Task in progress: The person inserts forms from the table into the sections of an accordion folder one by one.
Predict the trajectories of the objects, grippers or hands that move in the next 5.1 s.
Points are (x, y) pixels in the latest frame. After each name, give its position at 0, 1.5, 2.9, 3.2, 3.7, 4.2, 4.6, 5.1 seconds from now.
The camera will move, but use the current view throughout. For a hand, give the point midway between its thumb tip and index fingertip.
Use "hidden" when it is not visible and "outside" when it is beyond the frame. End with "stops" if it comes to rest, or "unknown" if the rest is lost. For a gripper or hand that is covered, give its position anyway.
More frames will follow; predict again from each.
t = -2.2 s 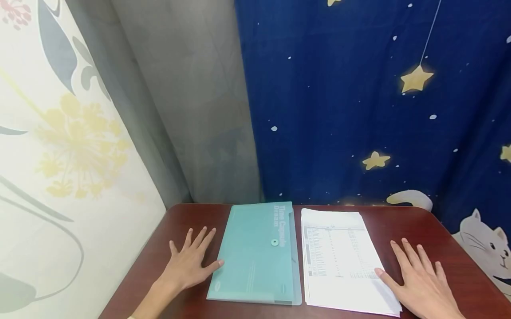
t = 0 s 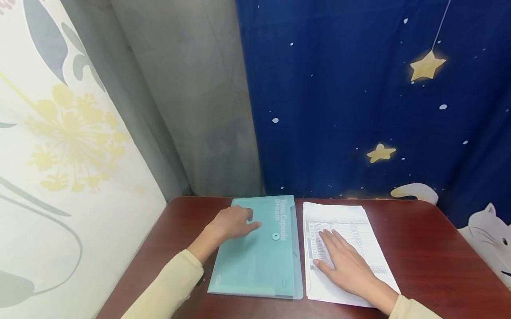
left hand: (251, 225) (286, 223) (275, 209) (276, 208) (274, 213) (269, 212) (260, 204) (255, 197)
right hand: (314, 247) (292, 238) stops

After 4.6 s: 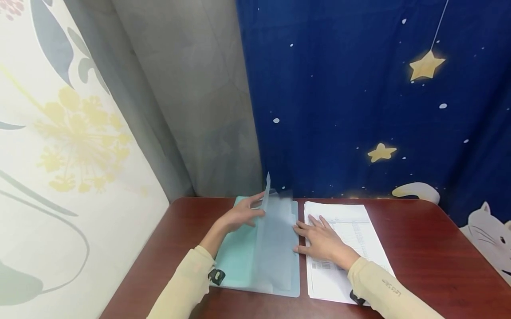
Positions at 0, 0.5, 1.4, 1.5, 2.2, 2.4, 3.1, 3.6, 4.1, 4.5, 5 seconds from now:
white form with gray table: (347, 242) (347, 242) (347, 242) (347, 242) (347, 242) (347, 242) (347, 242) (347, 242) (346, 248) (353, 243) (355, 234)
left hand: (261, 203) (256, 196) (242, 191) (243, 192) (247, 194) (246, 195) (248, 195) (249, 193) (250, 188) stops
right hand: (291, 240) (292, 238) (292, 239) (291, 239) (318, 233) (337, 233) (378, 257) (378, 263) (379, 262) (382, 246) (376, 231)

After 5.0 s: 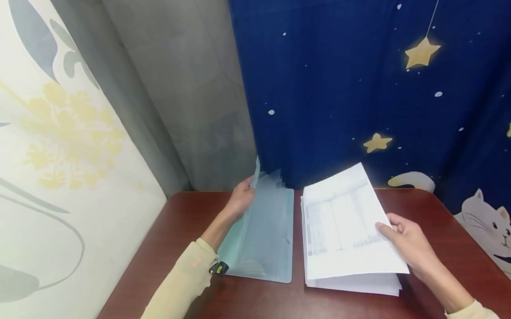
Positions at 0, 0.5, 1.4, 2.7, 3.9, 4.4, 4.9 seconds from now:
teal accordion folder: (259, 231) (252, 235) (241, 238) (244, 237) (249, 234) stops
white form with gray table: (350, 225) (312, 203) (282, 209) (267, 211) (260, 215) (259, 214) (256, 214)
right hand: (372, 222) (344, 204) (304, 204) (271, 208) (258, 220) (260, 219) (286, 226)

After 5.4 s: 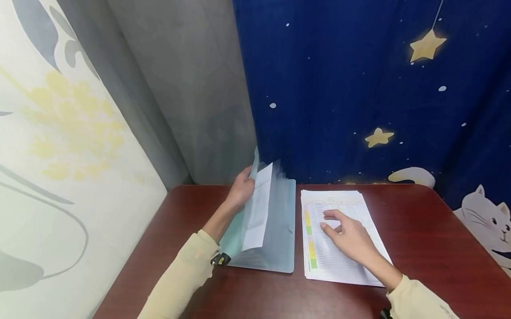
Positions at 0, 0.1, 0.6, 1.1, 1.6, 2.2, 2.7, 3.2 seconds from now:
white form with yellow and green highlights: (343, 233) (343, 233) (343, 233) (343, 233) (346, 233) (350, 233) (352, 233) (353, 222)
right hand: (319, 220) (327, 220) (365, 226) (371, 236) (372, 242) (378, 239) (380, 241) (380, 232)

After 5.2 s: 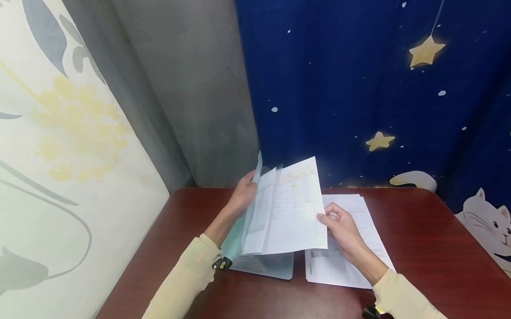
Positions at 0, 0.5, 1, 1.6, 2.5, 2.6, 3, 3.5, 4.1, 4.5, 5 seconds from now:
teal accordion folder: (243, 236) (243, 236) (245, 236) (246, 234) (253, 232) stops
white form with yellow and green highlights: (293, 209) (288, 211) (282, 211) (277, 210) (272, 216) stops
right hand: (316, 217) (302, 219) (289, 219) (280, 218) (270, 221) (269, 221) (269, 222) (269, 220) (289, 224) (305, 240) (355, 236)

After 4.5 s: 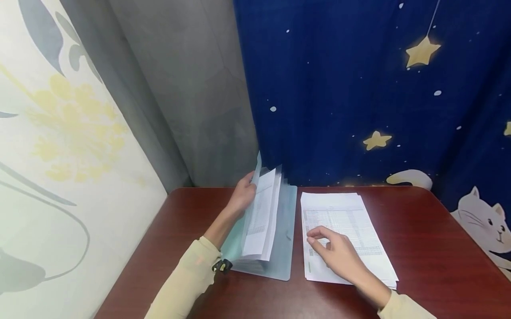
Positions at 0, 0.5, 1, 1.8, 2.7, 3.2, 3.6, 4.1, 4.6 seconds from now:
white form with gray table: (343, 233) (343, 233) (343, 233) (346, 236) (346, 235) (341, 232) (342, 218) (333, 212) (317, 216)
right hand: (304, 238) (353, 234) (370, 239) (373, 248) (374, 244) (369, 244) (368, 235) (361, 230) (345, 231)

